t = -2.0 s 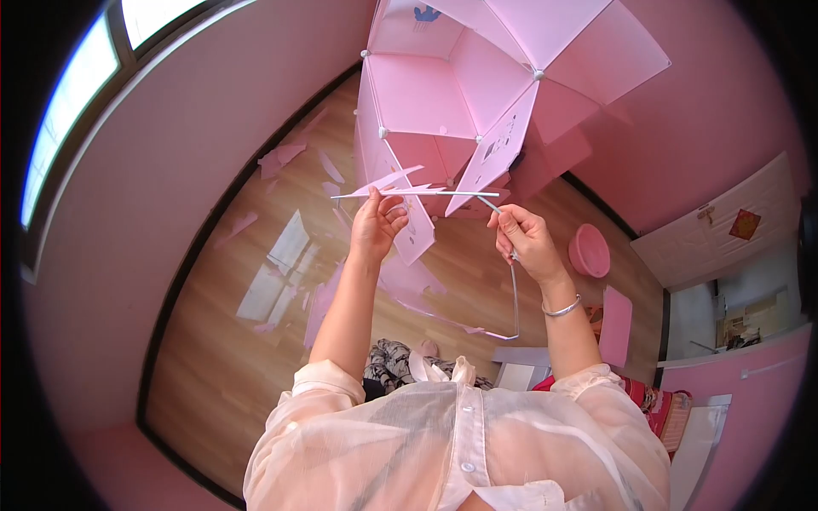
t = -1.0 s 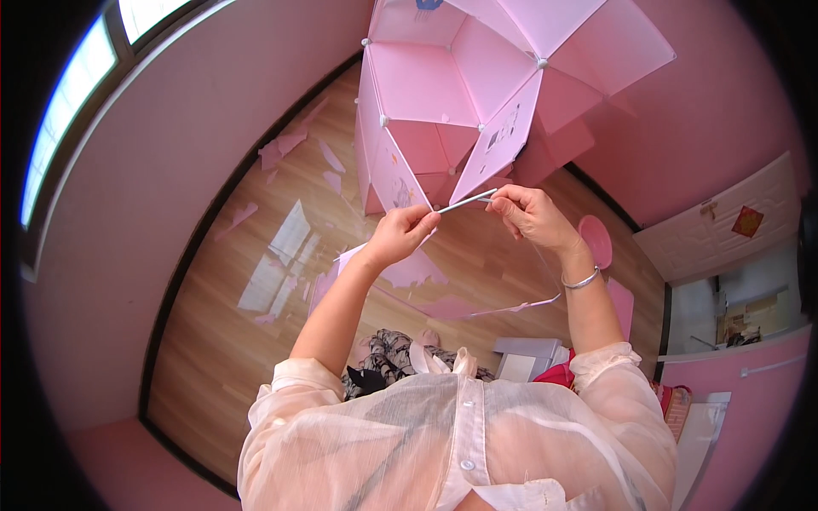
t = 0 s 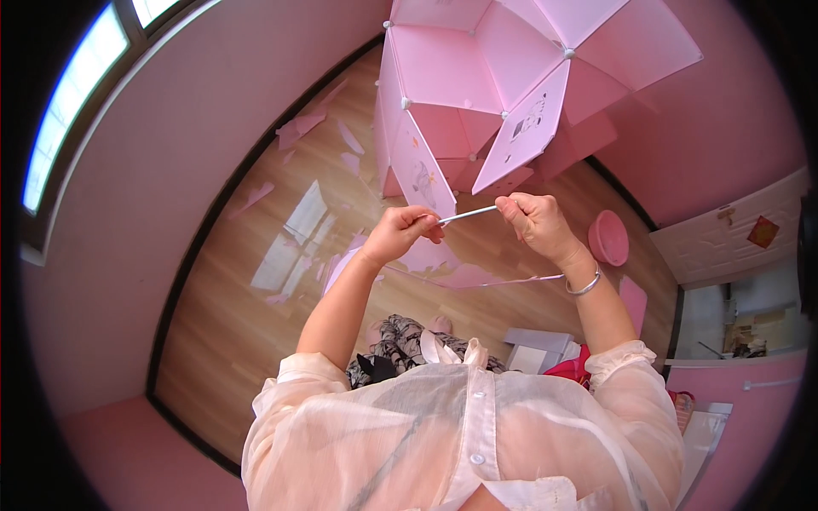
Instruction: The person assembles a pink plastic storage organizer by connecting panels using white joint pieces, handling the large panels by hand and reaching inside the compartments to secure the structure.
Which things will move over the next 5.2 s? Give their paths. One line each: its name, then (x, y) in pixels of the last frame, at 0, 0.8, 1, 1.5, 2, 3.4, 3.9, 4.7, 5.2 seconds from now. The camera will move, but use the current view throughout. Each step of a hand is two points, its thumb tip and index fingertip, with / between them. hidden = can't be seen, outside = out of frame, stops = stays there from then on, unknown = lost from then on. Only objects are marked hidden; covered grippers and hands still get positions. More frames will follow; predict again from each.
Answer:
white wire frame with pink scraps: (460, 247) (440, 256) (437, 260) (431, 251) (431, 256) (584, 391) (597, 480) (604, 446) (604, 446)
small white connector: hidden hidden hidden hidden hidden (592, 457) hidden hidden (561, 423)
torn pink plastic strip: (343, 264) (349, 245) (284, 269) (310, 265) (326, 245) hidden hidden hidden hidden
left hand: (435, 218)/(440, 225) (412, 260)/(411, 224) (394, 227)/(393, 227) (405, 210)/(404, 226) (401, 207)/(404, 218) (456, 280)/(459, 270) (528, 341)/(530, 334) (534, 359)/(530, 353) (546, 320)/(540, 316)
right hand: (500, 202)/(507, 219) (497, 201)/(507, 230) (485, 205)/(495, 232) (474, 218)/(491, 230) (470, 212)/(488, 231) (621, 454)/(612, 444) outside (504, 485)/(499, 484) (566, 418)/(564, 414)

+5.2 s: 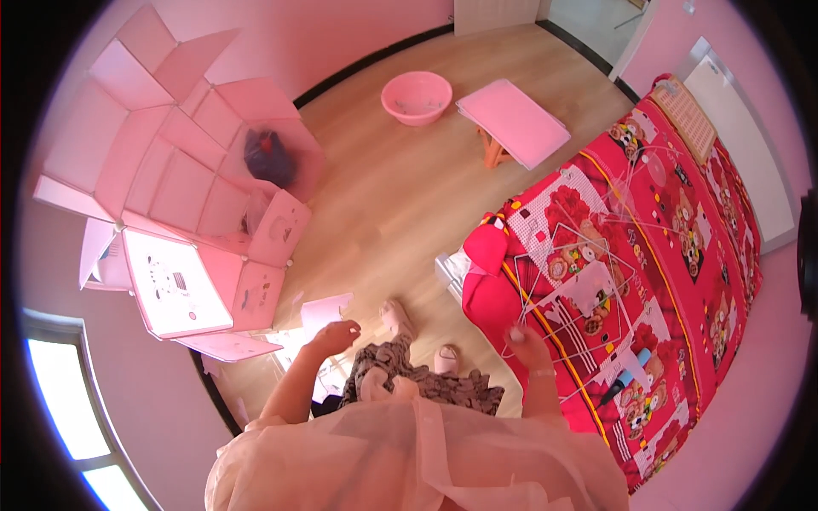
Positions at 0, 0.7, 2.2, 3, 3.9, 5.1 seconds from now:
plain pink square panel: (198, 61) (198, 61) (89, 90) (94, 87) (98, 90) (74, 146)
small white connector: (516, 335) (398, 207) hidden hidden hidden hidden
left hand: (349, 338)/(348, 334) (292, 275)/(294, 277) (69, 249)/(74, 257) (68, 250)/(74, 255) (109, 265)/(112, 282) (121, 263)/(119, 264)
right hand: (515, 326)/(510, 323) (397, 195)/(397, 201) (110, 79)/(115, 77) (114, 56)/(121, 55) (121, 84)/(125, 76) (128, 233)/(132, 228)

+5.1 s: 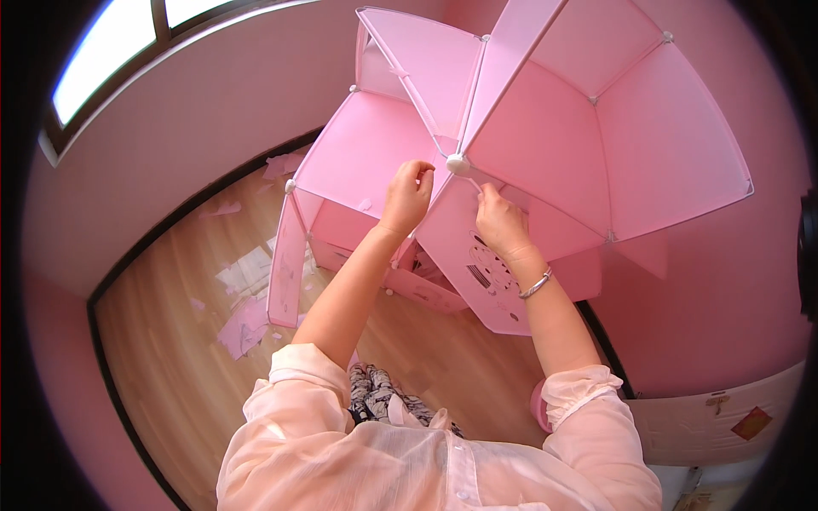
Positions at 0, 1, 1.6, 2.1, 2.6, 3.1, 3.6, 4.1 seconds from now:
triangular pink panel: (432, 66) (429, 66) (422, 67) (426, 63) (420, 61) (430, 73) (404, 119) (364, 140)
left hand: (434, 174)/(433, 166) (461, 186)/(455, 174) (454, 185)/(444, 168) (448, 182)/(438, 165) (428, 174)/(412, 157) (438, 207)/(432, 205) (401, 235)/(395, 230) (395, 240)/(377, 240)
right hand: (480, 197)/(486, 198) (489, 142)/(505, 149) (484, 165)/(485, 161) (487, 157)/(489, 144) (508, 147)/(505, 141) (513, 160)/(512, 157) (514, 160)/(514, 160) (491, 215)/(501, 228)

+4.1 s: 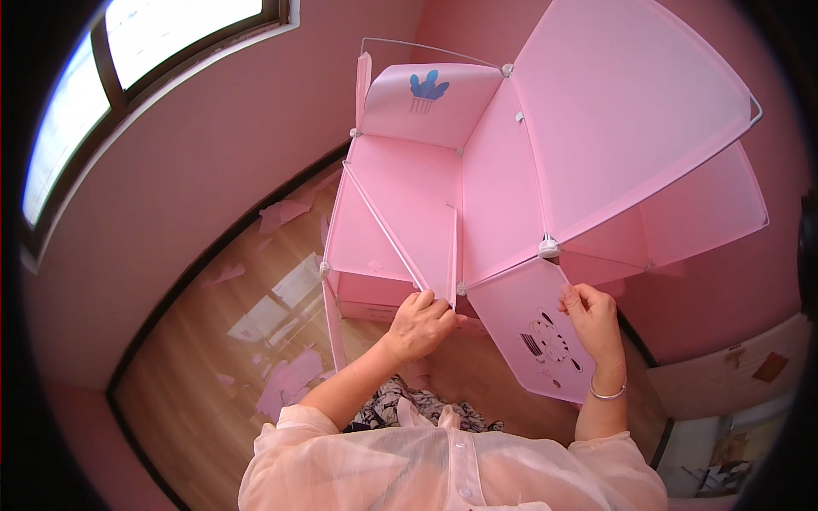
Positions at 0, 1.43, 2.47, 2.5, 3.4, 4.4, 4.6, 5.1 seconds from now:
triangular pink panel: (419, 230) (384, 432) outside outside outside hidden hidden hidden
pink door sheet with striped cartoon and orange mark: (334, 322) (334, 322) (334, 322) (334, 322) (334, 322) (304, 343) (302, 333) (278, 322)
white wire door frame: (334, 322) (334, 322) (334, 322) (334, 322) (334, 322) (329, 334) (332, 329) (353, 336)
left hand: (461, 319)/(443, 323) (393, 439)/(419, 435) outside outside (357, 510)/outside (324, 370)/(319, 371) (329, 373)/(324, 375) (337, 367)/(329, 374)
right hand: (555, 291)/(558, 294) outside/(458, 510) outside outside outside (354, 392)/(358, 392) (331, 336)/(340, 338) (335, 249)/(345, 252)

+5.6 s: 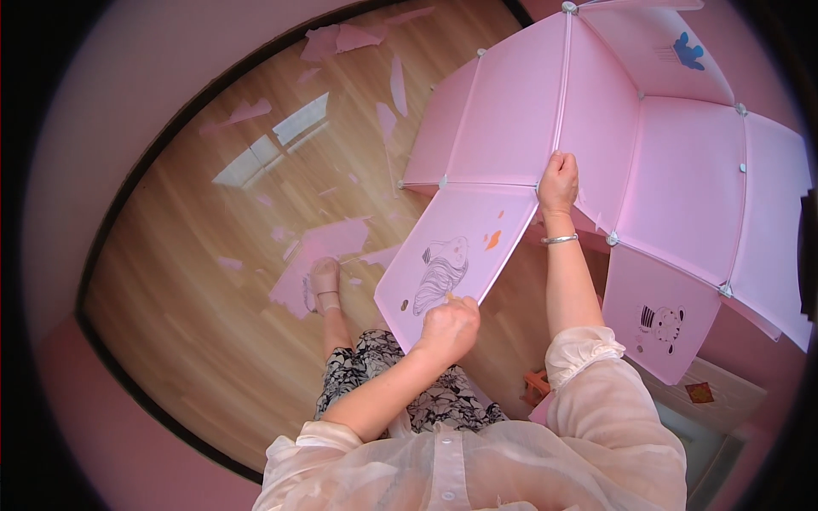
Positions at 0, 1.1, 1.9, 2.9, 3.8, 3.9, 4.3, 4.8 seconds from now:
pink door sheet with striped cartoon and orange mark: (451, 262) (439, 264) (459, 271) (439, 262) (470, 277) (471, 280) (486, 284) (463, 277)
white wire door frame: (505, 259) (493, 259) (504, 264) (487, 257) (497, 269) (500, 271) (516, 283) (521, 288)
left hand: (462, 314)/(460, 315) (443, 310)/(442, 310) (461, 320)/(462, 320) (420, 306)/(413, 307) (445, 332)/(431, 341) (453, 336)/(436, 344) (477, 337)/(466, 335) (434, 245)/(427, 244)
right hand: (557, 152)/(555, 163) (561, 154)/(556, 164) (556, 152)/(553, 162) (553, 154)/(552, 163) (565, 158)/(558, 165) (570, 180)/(559, 183) (493, 235)/(488, 236) (507, 238)/(483, 254)

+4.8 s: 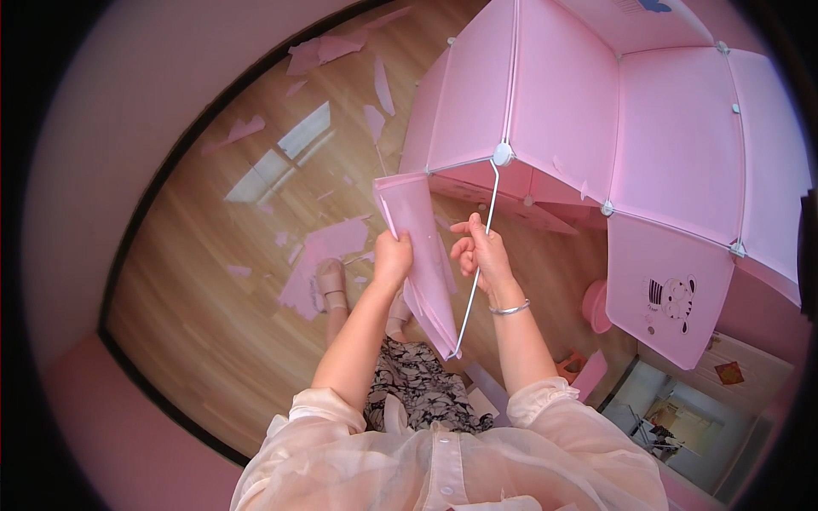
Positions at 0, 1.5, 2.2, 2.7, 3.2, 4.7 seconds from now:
pink door sheet with striped cartoon and orange mark: (417, 255) (214, 340) (329, 229) stops
white wire door frame: (478, 262) (431, 260) (443, 255) (448, 230) (470, 248) (450, 246)
left hand: (408, 231)/(404, 233) (196, 371)/(195, 366) (353, 267)/(358, 264) (470, 232)/(476, 242) (527, 245)/(522, 227) (503, 169)/(475, 152)
right hand: (476, 215)/(454, 235) (476, 207)/(460, 233) (478, 208)/(458, 231) (537, 156)/(527, 168) (514, 145)/(494, 166) (445, 242)/(430, 244)

